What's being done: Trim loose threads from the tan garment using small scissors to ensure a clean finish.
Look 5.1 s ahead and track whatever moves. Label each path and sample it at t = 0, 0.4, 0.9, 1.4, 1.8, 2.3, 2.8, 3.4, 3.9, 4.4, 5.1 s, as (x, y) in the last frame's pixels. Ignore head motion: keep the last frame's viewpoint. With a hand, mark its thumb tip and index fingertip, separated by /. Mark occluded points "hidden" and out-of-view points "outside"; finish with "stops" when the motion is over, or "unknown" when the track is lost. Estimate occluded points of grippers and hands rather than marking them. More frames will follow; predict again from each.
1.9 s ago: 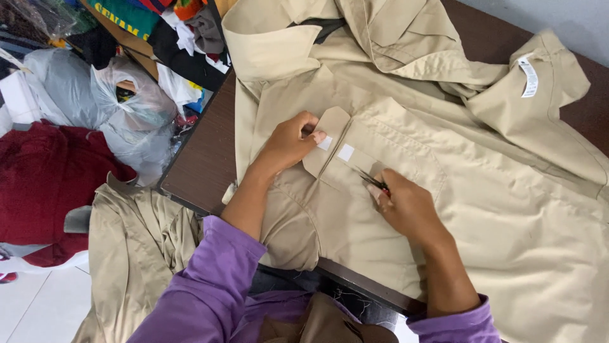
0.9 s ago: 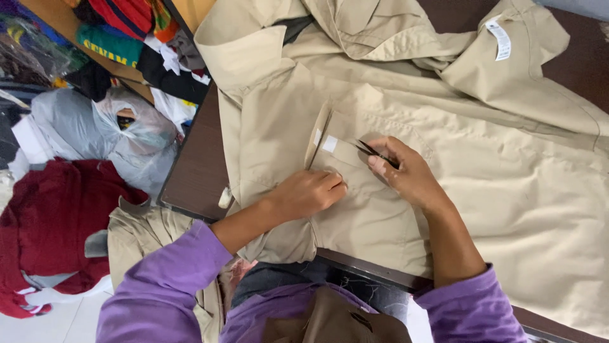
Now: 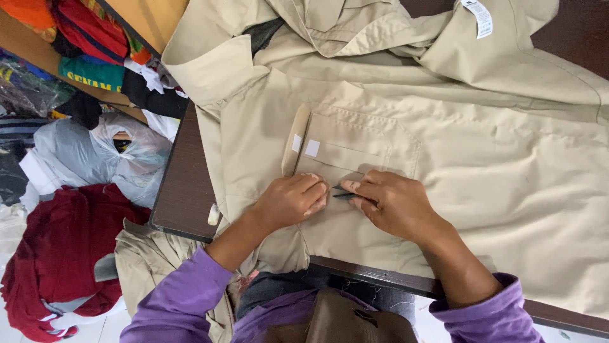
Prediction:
tan shirt: (385, 110) (383, 109) (381, 110) (381, 110) (380, 108) (380, 109) (381, 110) (372, 112) (383, 116) (376, 119) (370, 109)
small black and red scissors: (350, 195) (344, 194) (346, 191) (335, 194) (334, 191) (332, 192) (331, 191) (461, 128) (451, 129) (504, 145) (522, 145)
left hand: (327, 192)/(318, 193) (325, 188)/(315, 194) (323, 196)/(316, 192) (323, 188)/(315, 190) (323, 190)/(314, 189) (321, 196)/(315, 189) (324, 191)/(317, 189) (303, 321)/(296, 315) (334, 185)/(336, 147) (329, 187)/(332, 147) (215, 80)/(221, 61)
right hand: (353, 197)/(353, 195) (349, 197)/(349, 196) (351, 195)/(351, 190) (344, 195)/(339, 195) (343, 193)/(342, 195) (346, 191)/(341, 195) (346, 191)/(342, 196) (454, 130)/(462, 111) (451, 142)/(458, 125) (504, 156)/(513, 135) (512, 146)/(525, 138)

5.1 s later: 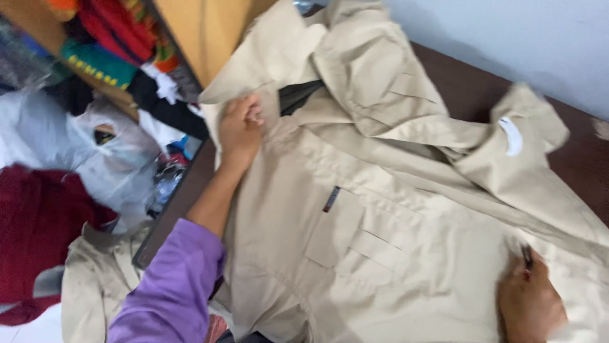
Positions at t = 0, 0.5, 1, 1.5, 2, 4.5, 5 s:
tan shirt: (400, 191) (395, 185) (392, 186) (391, 197) (403, 204) hidden (416, 229)
small black and red scissors: (527, 259) (576, 246) (595, 238) outside (556, 211) hidden outside
left hand: (247, 117)/(259, 100) (265, 120)/(264, 100) (267, 120)/(266, 101) (273, 121)/(275, 106) (367, 186)/(370, 168) unknown
right hand: (519, 257)/(530, 252) (562, 243)/(561, 228) (508, 127)/(514, 132) (580, 211)/(580, 206) (534, 208)/(528, 204) unknown

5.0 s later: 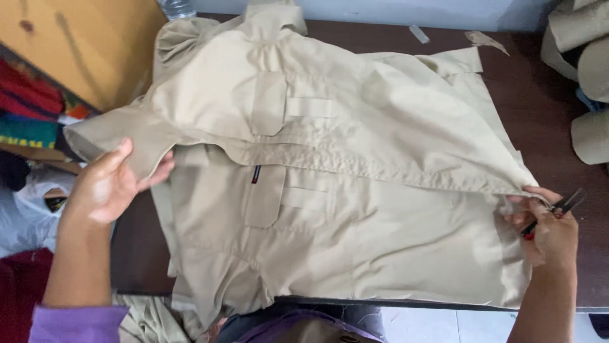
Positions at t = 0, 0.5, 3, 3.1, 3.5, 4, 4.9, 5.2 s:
tan shirt: (324, 167) (330, 174) (319, 194) (315, 195) (301, 196) (293, 198) stops
small black and red scissors: (557, 210) hidden hidden hidden hidden hidden (293, 241) (287, 251)
left hand: (129, 139)/(152, 128) (118, 164)/(119, 160) (164, 189)/(156, 161) (204, 201)/(196, 167) (228, 260)/(213, 226) (231, 237)/(232, 242) (253, 235)/(251, 239) (253, 230)/(253, 232)
right hand: (530, 198)/(528, 190) (575, 220)/(576, 225) unknown

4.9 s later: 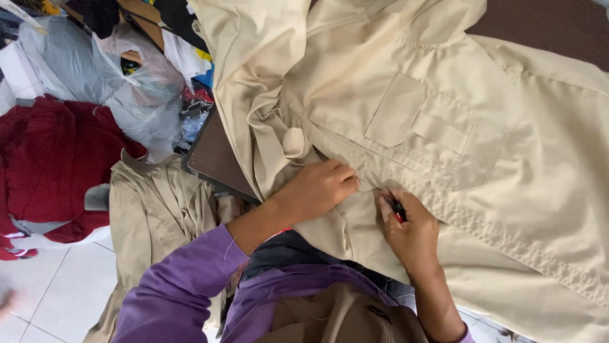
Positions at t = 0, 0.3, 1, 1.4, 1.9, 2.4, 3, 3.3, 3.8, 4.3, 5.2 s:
tan shirt: (414, 167) (413, 167) (415, 166) (413, 165) (427, 161) (427, 151) (431, 145) (425, 143) (419, 142) (419, 144) (413, 144)
small black and red scissors: (396, 207) (388, 215) (370, 197) (397, 231) (445, 208) (477, 97) (464, 103) (435, 113) (401, 96) (403, 99) (408, 101)
left hand: (350, 184)/(346, 187) (351, 179)/(349, 180) (350, 176)/(356, 175) (353, 178)/(359, 178) (384, 154)/(391, 148) (407, 121)/(398, 97) (367, 93)/(363, 94) (374, 93)/(383, 80) (373, 94)/(383, 75) (380, 87)/(384, 85) (373, 87)/(375, 83)
right hand: (377, 198)/(384, 190) (374, 206)/(382, 193) (376, 212)/(367, 208) (379, 238)/(372, 222) (421, 196)/(423, 192) (469, 93)/(451, 94) (456, 96)/(442, 101) (425, 104)/(429, 101) (391, 96)/(399, 85) (397, 100)/(399, 99) (397, 108)/(406, 104)

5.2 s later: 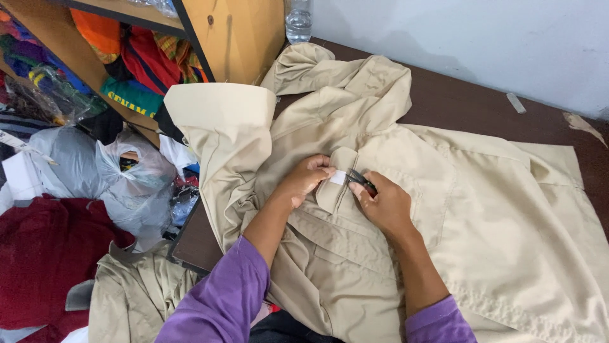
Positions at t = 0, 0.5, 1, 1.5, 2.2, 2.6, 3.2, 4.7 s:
tan shirt: (376, 214) (375, 215) (376, 217) (374, 217) (376, 216) (388, 208) (387, 205) (394, 221)
small black and red scissors: (362, 181) (359, 183) (362, 187) (359, 188) (378, 177) (429, 165) (421, 164) (426, 175)
left hand: (334, 170)/(337, 166) (334, 171)/(336, 166) (333, 171)/(336, 167) (333, 173)/(336, 167) (336, 166)/(339, 154) (356, 163)/(362, 160) (344, 124)/(343, 123) (289, 200)/(296, 191)
right hand: (353, 187)/(361, 183) (351, 188)/(359, 185) (357, 191)/(362, 189) (353, 193)/(359, 189) (368, 173)/(367, 174) (417, 158)/(407, 166) (410, 157)/(402, 164) (417, 171)/(407, 179)

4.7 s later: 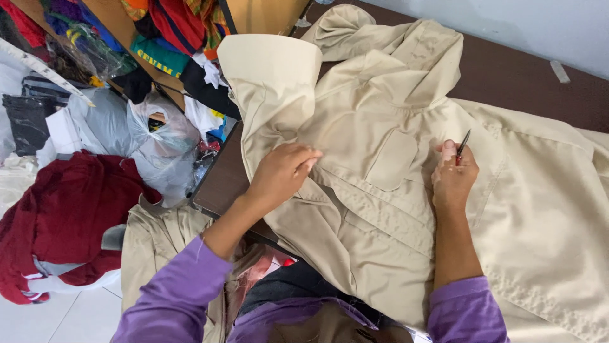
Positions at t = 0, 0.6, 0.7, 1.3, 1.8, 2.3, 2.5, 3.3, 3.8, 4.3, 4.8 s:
tan shirt: (419, 195) (412, 193) (412, 195) (412, 195) (417, 202) (410, 204) (405, 203) (416, 191) (413, 205) stops
small black and red scissors: (462, 148) (448, 145) (447, 145) (445, 153) (462, 162) outside outside outside (605, 330) (521, 336) outside
left hand: (312, 162)/(320, 154) (321, 175)/(323, 167) (304, 138)/(304, 133) (202, 39)/(206, 43) (436, 143)/(418, 140) (449, 133)/(427, 117) (440, 126)/(432, 125) (298, 180)/(295, 177) (420, 244)/(429, 232) (401, 242)/(411, 216) (416, 282)/(430, 253)
right hand: (452, 143)/(439, 150) (437, 141)/(427, 150) (436, 141)/(427, 149) (436, 149)/(436, 150) (464, 155)/(450, 158) outside outside outside (593, 317)/(586, 305) (498, 315)/(509, 308) outside

